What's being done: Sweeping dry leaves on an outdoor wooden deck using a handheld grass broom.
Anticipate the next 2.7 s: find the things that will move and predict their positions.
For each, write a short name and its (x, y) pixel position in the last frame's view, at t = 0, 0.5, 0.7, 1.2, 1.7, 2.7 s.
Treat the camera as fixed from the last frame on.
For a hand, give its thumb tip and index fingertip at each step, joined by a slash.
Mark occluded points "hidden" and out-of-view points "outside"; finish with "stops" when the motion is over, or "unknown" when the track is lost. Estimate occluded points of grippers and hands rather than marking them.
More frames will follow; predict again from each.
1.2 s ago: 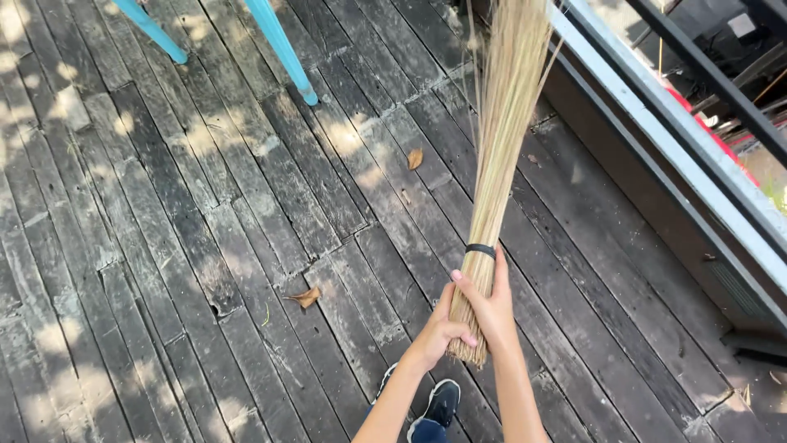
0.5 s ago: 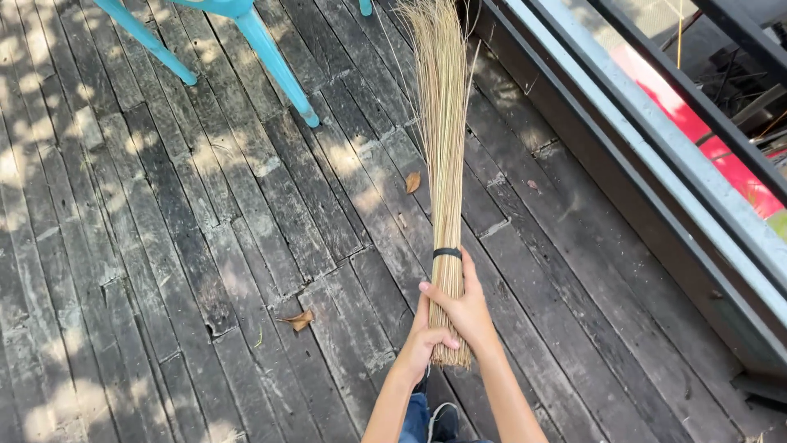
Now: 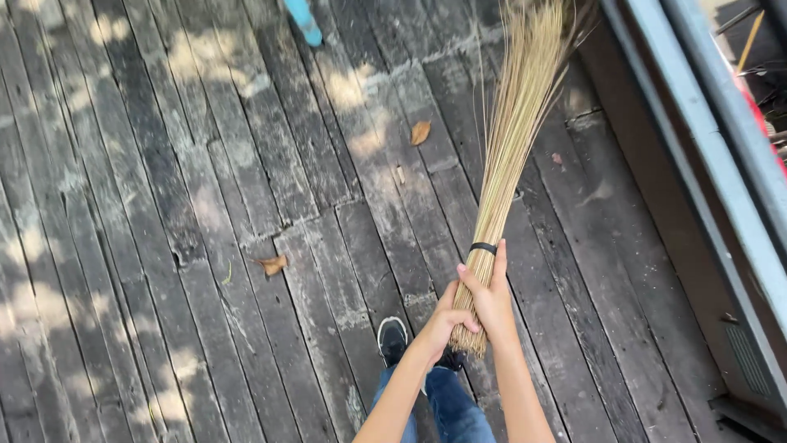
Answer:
grass broom with black band: (500, 185) (310, 259) (323, 210) (258, 223) (117, 233) (21, 204)
oval orange dry leaf: (421, 132) (421, 132) (302, 117) (217, 124) (2, 198) (2, 198)
left hand: (469, 325)/(477, 286) (362, 357)/(352, 326) (365, 351)/(360, 306) (313, 296)/(308, 286) (239, 360)/(227, 317) (179, 388)/(172, 307)
right hand: (463, 272)/(504, 243) (332, 324)/(343, 286) (336, 303)/(358, 258) (266, 282)/(288, 250) (177, 334)/(181, 271) (121, 344)/(125, 232)

